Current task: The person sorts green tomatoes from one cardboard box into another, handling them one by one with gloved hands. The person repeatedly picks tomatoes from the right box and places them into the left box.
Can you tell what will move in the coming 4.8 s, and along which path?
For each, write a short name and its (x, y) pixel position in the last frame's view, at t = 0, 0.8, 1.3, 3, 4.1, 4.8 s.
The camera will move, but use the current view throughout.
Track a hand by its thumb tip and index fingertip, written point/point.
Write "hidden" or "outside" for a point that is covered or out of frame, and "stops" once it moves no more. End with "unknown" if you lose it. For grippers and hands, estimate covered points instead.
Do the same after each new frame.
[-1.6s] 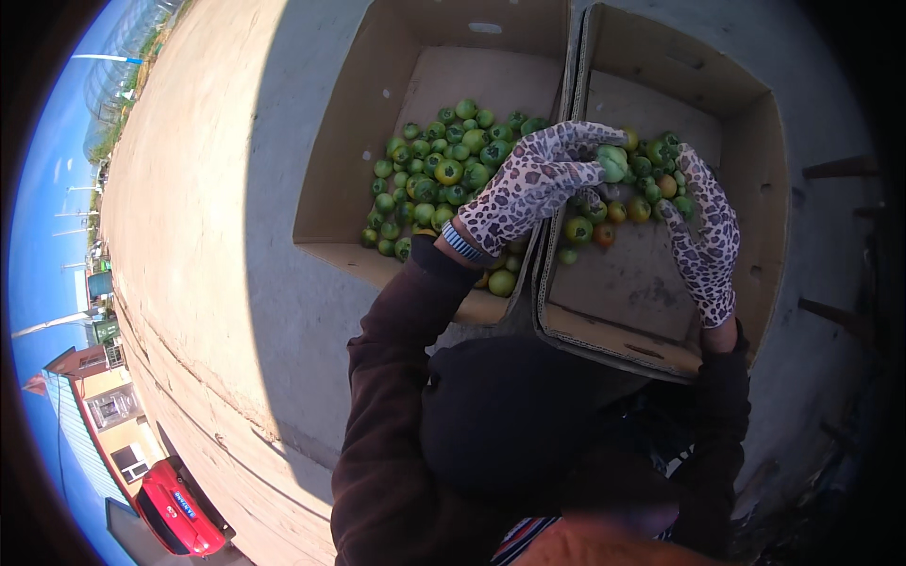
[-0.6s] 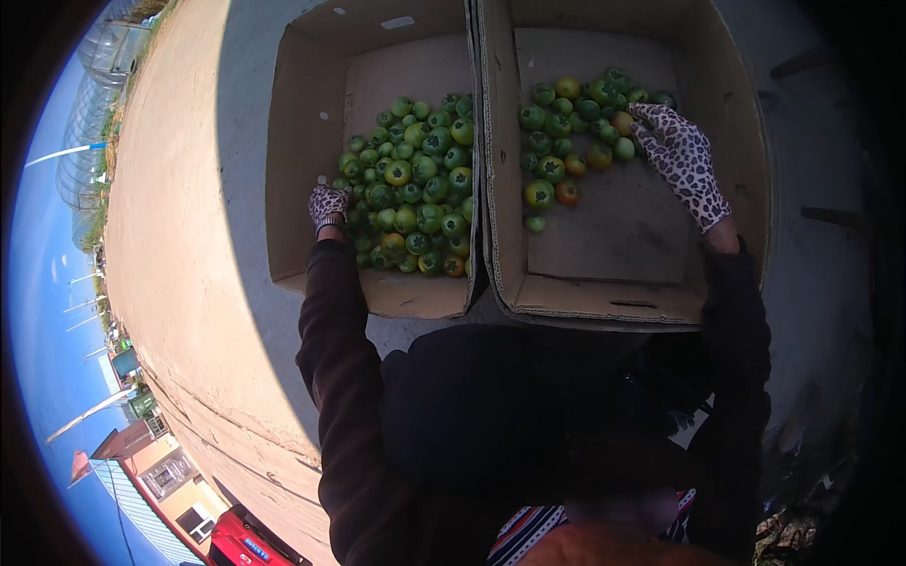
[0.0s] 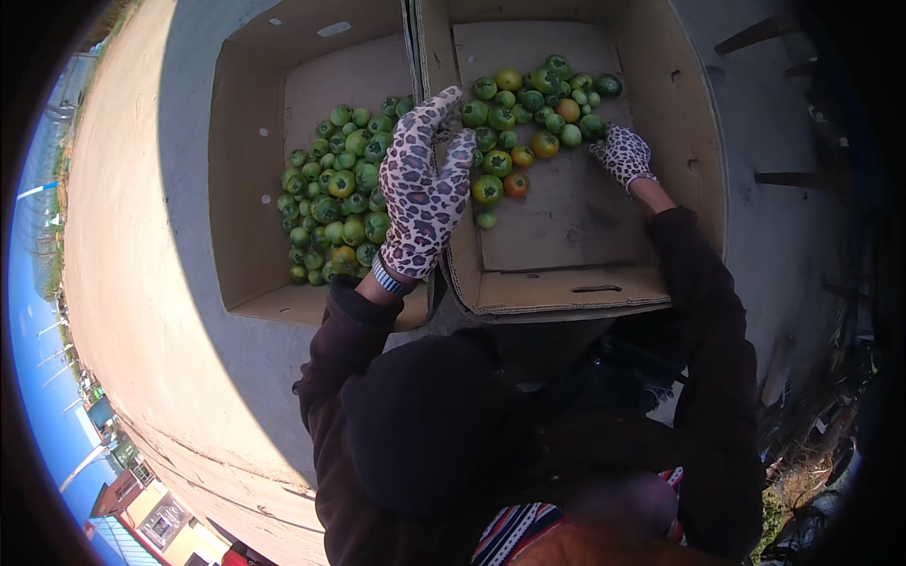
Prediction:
green tomato: hidden (506, 153) (288, 154) hidden hidden hidden
left hand: (464, 136)/(451, 97) (518, 166)/(517, 112) (288, 156)/(284, 141) (502, 151)/(497, 105) (312, 197)/(300, 197) (290, 183)/(282, 178)
right hand: (595, 149)/(608, 137) (523, 174)/(507, 139) (555, 135)/(541, 104) (578, 112)/(587, 77) (554, 146)/(545, 121) (579, 136)/(577, 118)

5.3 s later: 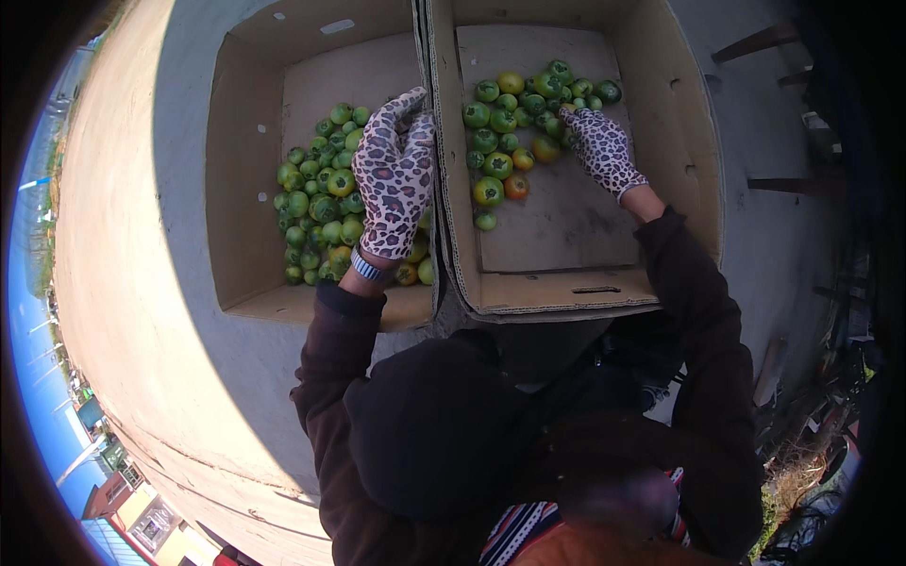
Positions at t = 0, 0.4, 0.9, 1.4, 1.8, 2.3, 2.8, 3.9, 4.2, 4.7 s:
pale green tomato: hidden (561, 119) (435, 95) (304, 158) hidden hidden hidden hidden hidden hidden
light green tomato: hidden hidden hidden hidden (578, 150) (571, 147) (543, 112) hidden hidden hidden
left hand: (429, 118)/(424, 94) (461, 121)/(453, 85) (429, 110)/(419, 75) (305, 177)/(304, 168) (318, 183)/(311, 167) (361, 122)/(348, 93) (496, 167)/(485, 108) (304, 235)/(288, 219) (293, 212)/(270, 202) (477, 138)/(470, 101)
right hand: (588, 141)/(573, 113) (576, 123)/(568, 99) (527, 154)/(524, 111) (558, 139)/(550, 111) (582, 121)/(581, 99) (580, 157)/(572, 132) (546, 134)/(555, 87) (560, 148)/(551, 120) (588, 128)/(583, 105) (557, 167)/(542, 137)

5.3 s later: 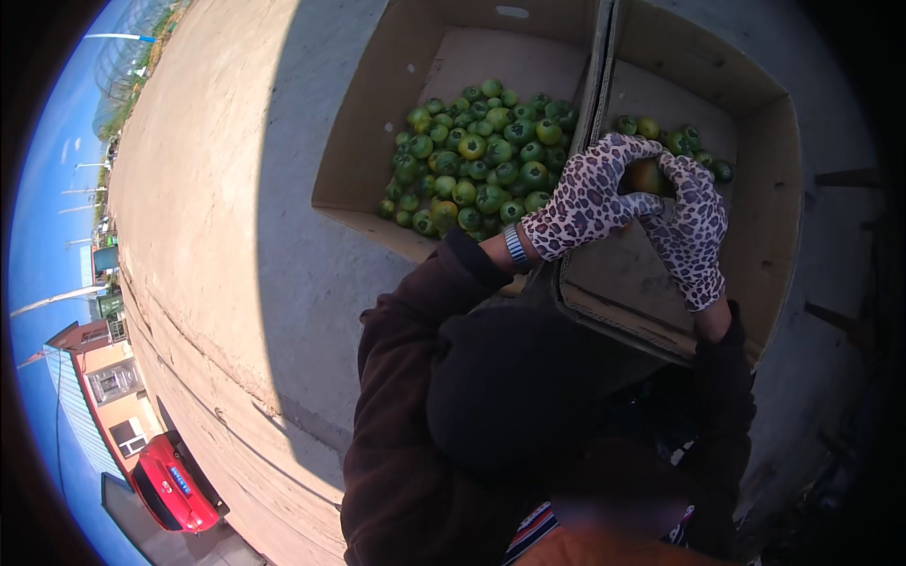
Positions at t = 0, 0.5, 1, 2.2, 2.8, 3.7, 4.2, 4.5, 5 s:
yellow-green tomato: (644, 177) (419, 140) (394, 192) stops
orange tomato: (636, 199) (636, 199) (636, 199) hidden (652, 157) (479, 166) (420, 175) stops
pale green tomato: hidden hidden hidden (668, 191) (668, 191) (668, 191) (668, 191) (666, 195) (656, 159)
left hand: (654, 201)/(651, 146) (432, 142)/(423, 128) (385, 202)/(383, 193) (620, 135)/(629, 116) (645, 164)/(650, 126) (427, 185)/(422, 166) (513, 106)/(509, 84) (562, 130)/(566, 113) (597, 154)/(595, 124)
right hand: (642, 198)/(663, 160) (678, 181)/(683, 153) (666, 195)/(665, 171) (640, 206)/(636, 190) (648, 186)/(668, 149) (656, 201)/(659, 178) (682, 217)/(680, 195) (670, 212)/(670, 186) (657, 177)/(672, 153)

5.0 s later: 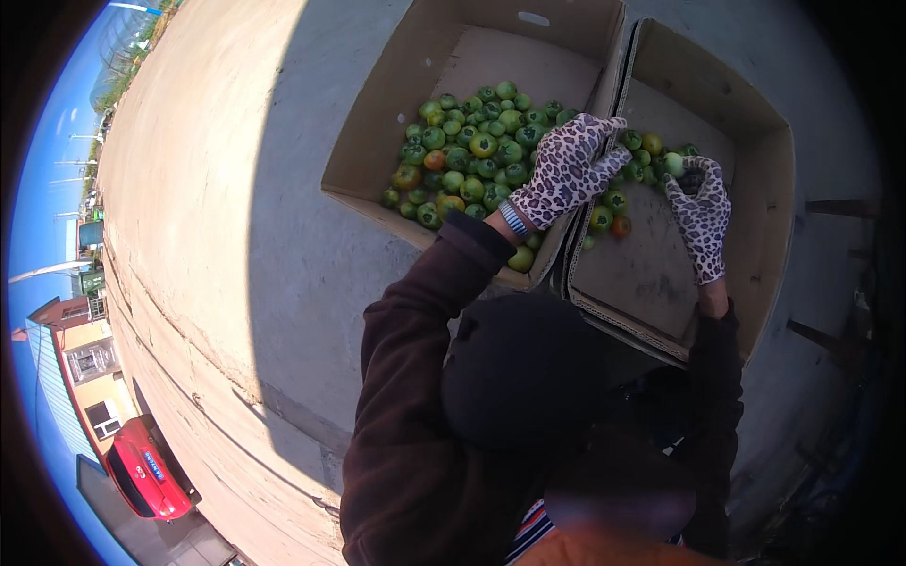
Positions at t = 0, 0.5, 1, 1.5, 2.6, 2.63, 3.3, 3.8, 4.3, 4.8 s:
pale green tomato: (674, 164) (506, 107) hidden hidden hidden hidden hidden hidden hidden hidden
large yellow-green tomato: (600, 218) (600, 218) (600, 218) (600, 218) (600, 218) (600, 218) (625, 143) (393, 118) hidden hidden
left hand: (619, 155)/(620, 127) (504, 123)/(509, 98) (429, 192)/(425, 179) (436, 193)/(430, 182) (460, 207)/(455, 194) (460, 209)/(456, 196) (482, 172)/(492, 158) (409, 130)/(403, 101) (407, 212)/(394, 191) (408, 173)/(397, 156)
right hand: (667, 182)/(683, 161) (678, 204)/(685, 183) (676, 220)/(680, 206) (668, 215)/(671, 202) (622, 235)/(620, 223) (621, 228)/(619, 217) (610, 165)/(631, 127) (621, 201)/(629, 168) (621, 220)/(623, 198) (632, 212)/(634, 191)

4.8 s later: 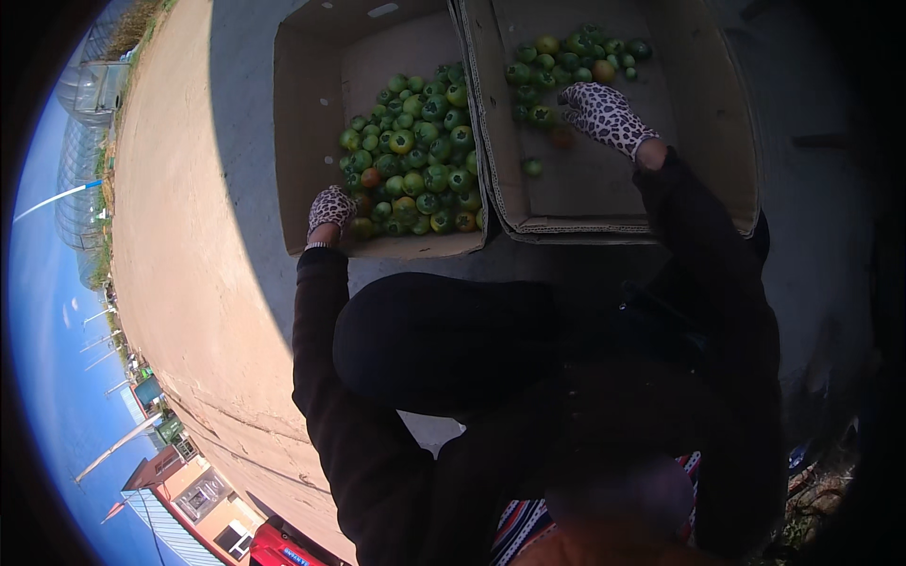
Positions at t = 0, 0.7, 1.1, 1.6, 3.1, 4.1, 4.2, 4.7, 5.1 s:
red-orange tomato: (561, 137) (526, 117) (492, 99) (332, 155) (378, 196) stops
left hand: (359, 201)/(344, 191) (425, 84)/(439, 73) (486, 110)/(487, 72) (336, 152)/(339, 144) (364, 120)/(376, 112) (481, 204)/(486, 190) (483, 206)/(488, 192) (473, 167)/(475, 152) (385, 106)/(386, 95)
right hand: (573, 117)/(563, 97) (569, 138)/(557, 117) (508, 119)/(493, 83) (536, 91)/(526, 63) (541, 130)/(533, 107) (531, 100)/(518, 80) (532, 101)/(518, 81) (559, 111)/(554, 91) (559, 124)/(565, 95)

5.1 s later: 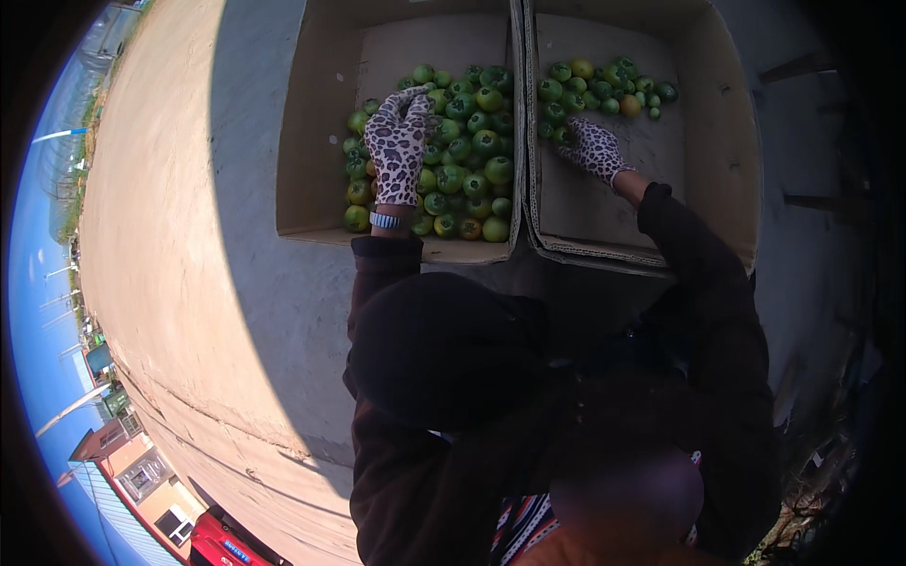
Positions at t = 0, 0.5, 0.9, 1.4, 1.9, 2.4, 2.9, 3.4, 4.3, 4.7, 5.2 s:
yellowish green tomato: (563, 136) (503, 122) (437, 133) hidden hidden hidden hidden hidden hidden hidden hidden
light green tomato: hidden hidden hidden hidden (580, 135) (584, 121) (495, 120) (372, 197) hidden hidden hidden
left hand: (421, 100)/(423, 90) (514, 144)/(502, 105) (445, 139)/(444, 115) (463, 223)/(473, 211) (466, 197)/(468, 189) (444, 104)/(450, 101) (481, 117)/(482, 92) (378, 211)/(373, 185) (380, 160)/(370, 151) (471, 90)/(473, 85) (491, 89)/(495, 84)
right hand: (561, 148)/(571, 123) (512, 143)/(507, 98) (546, 119)/(541, 89) (540, 133)/(532, 113) (585, 101)/(587, 87) (591, 132)/(583, 117) (506, 142)/(500, 101) (535, 127)/(526, 105) (601, 88)/(604, 75) (564, 135)/(546, 113) (555, 119)/(560, 97)

